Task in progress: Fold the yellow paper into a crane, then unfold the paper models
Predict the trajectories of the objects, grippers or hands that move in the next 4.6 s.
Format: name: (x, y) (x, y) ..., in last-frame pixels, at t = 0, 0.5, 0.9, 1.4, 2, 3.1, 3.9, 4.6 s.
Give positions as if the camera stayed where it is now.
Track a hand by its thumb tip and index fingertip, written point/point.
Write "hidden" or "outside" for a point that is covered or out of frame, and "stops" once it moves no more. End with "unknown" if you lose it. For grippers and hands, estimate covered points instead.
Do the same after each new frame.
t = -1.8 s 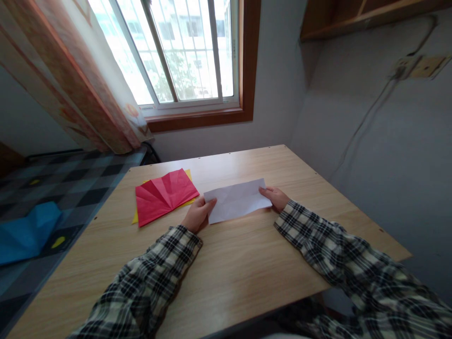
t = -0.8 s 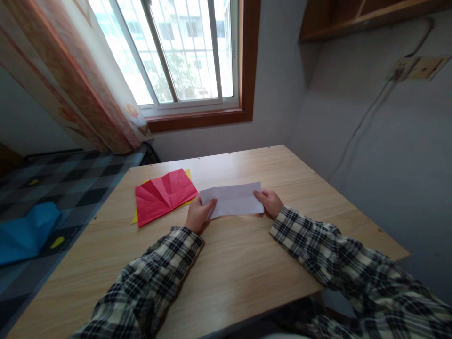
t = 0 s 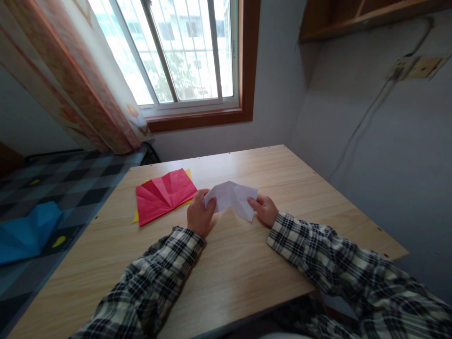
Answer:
white origami paper: (232, 197) (240, 199) (237, 209) (236, 214) (233, 214) (239, 223) (240, 217) (236, 206)
left hand: (215, 199)/(211, 194) (222, 205)/(228, 199) (226, 203)/(222, 192) (226, 202)/(225, 207) (226, 201)/(221, 208) (228, 205)/(221, 216) (231, 206)/(228, 215) (230, 205)/(229, 213)
right hand: (247, 198)/(243, 204) (244, 200)/(239, 203) (243, 205)/(236, 207) (243, 208)/(237, 215) (248, 196)/(243, 212) (242, 201)/(245, 210) (245, 198)/(245, 207) (244, 200)/(240, 203)

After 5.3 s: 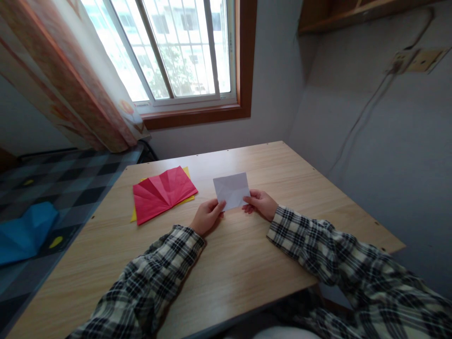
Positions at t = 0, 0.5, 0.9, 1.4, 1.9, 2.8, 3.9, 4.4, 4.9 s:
white origami paper: (232, 191) (230, 188) (231, 191) (230, 193) (229, 194) (214, 191) stops
left hand: (228, 202)/(224, 212) (222, 197)/(217, 209) (225, 201)/(216, 184) (227, 206)/(215, 183) (217, 195)/(221, 190) unknown
right hand: (243, 197)/(241, 199) (242, 200)/(242, 203) (241, 202)/(242, 207) (239, 205)/(244, 210) (239, 206)/(244, 212) (243, 196)/(244, 201) (243, 199)/(242, 196) (246, 201)/(238, 189) (245, 198)/(238, 191)

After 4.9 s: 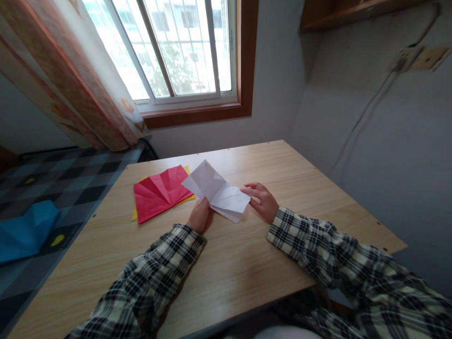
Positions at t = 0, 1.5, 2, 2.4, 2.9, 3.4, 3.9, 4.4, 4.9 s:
white origami paper: (216, 191) (227, 183) (233, 192) (234, 199) (235, 199) (237, 180) (237, 189) (235, 188) (233, 189)
left hand: (217, 190)/(223, 188) (221, 198)/(222, 194) (217, 200)/(217, 195) (215, 202)/(217, 195) (216, 202)/(218, 196) (211, 193)/(208, 181) (222, 205)/(216, 191) (221, 205)/(219, 200) (220, 203)/(221, 204)
right hand: (246, 197)/(239, 190) (251, 190)/(252, 190) (267, 178)/(258, 169) (261, 192)/(253, 179) (259, 197)/(253, 193) (260, 189)/(257, 186) (259, 192)/(257, 188) (259, 191)/(258, 190) (256, 195)/(256, 197)

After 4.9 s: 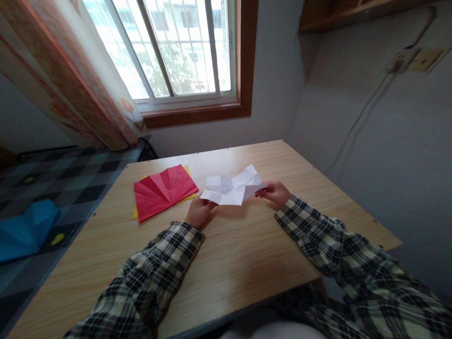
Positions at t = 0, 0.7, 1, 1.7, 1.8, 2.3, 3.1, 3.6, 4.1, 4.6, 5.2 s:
white origami paper: (232, 187) (233, 189) (233, 192) (234, 195) (234, 194) (232, 191) (227, 182) (225, 181) (228, 182) (230, 180) (231, 179)
left hand: (220, 201)/(220, 202) (222, 201)/(220, 195) (223, 202)/(223, 197) (224, 206)/(227, 197) (224, 206)/(227, 199) (224, 200)/(216, 186) (219, 194)/(217, 189) (221, 190)/(221, 192) (224, 193)/(224, 192) (227, 194)/(223, 194) (230, 197)/(224, 191)
right hand: (255, 194)/(255, 195) (252, 198)/(250, 196) (252, 198)/(247, 197) (250, 199)/(243, 199) (249, 199)/(242, 199) (245, 197)/(245, 191) (245, 191)/(252, 186) (243, 191)/(250, 186) (240, 193)/(249, 186) (238, 193)/(248, 185) (237, 192)/(249, 180)

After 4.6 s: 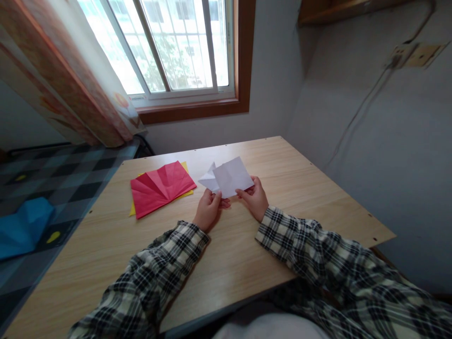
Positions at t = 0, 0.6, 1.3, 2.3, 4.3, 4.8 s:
white origami paper: (227, 177) (228, 176) (227, 178) (225, 181) (230, 204) (232, 204)
right hand: (235, 190)/(245, 182) (234, 188)/(246, 177) (232, 191)/(237, 183) (237, 187)/(235, 186) (234, 197)/(232, 194) (238, 190)/(235, 192)

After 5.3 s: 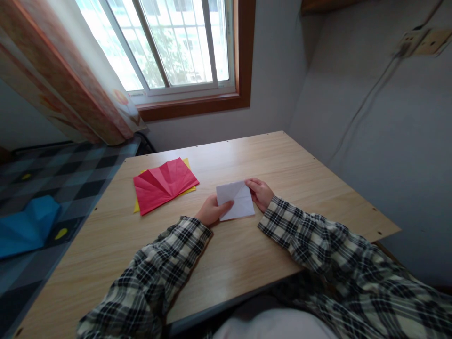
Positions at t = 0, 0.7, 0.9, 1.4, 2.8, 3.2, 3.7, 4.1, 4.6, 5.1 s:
white origami paper: (235, 200) (226, 190) (224, 190) (223, 191) (234, 191) stops
left hand: (236, 203)/(233, 198) (225, 188)/(226, 190) (224, 188)/(225, 189) (214, 181)/(223, 183) (238, 217)/(243, 206) (240, 223)/(243, 207) (240, 223)/(243, 207) (241, 225)/(241, 206) (239, 224)/(239, 206) (240, 224)/(236, 205)
right hand: (243, 181)/(244, 184) (235, 193)/(232, 192) (236, 191)/(235, 194) (237, 188)/(235, 194) (243, 190)/(245, 192) (247, 188)/(244, 181) (248, 201)/(238, 196) (244, 212)/(236, 198) (244, 217)/(235, 201) (244, 212)/(241, 198)

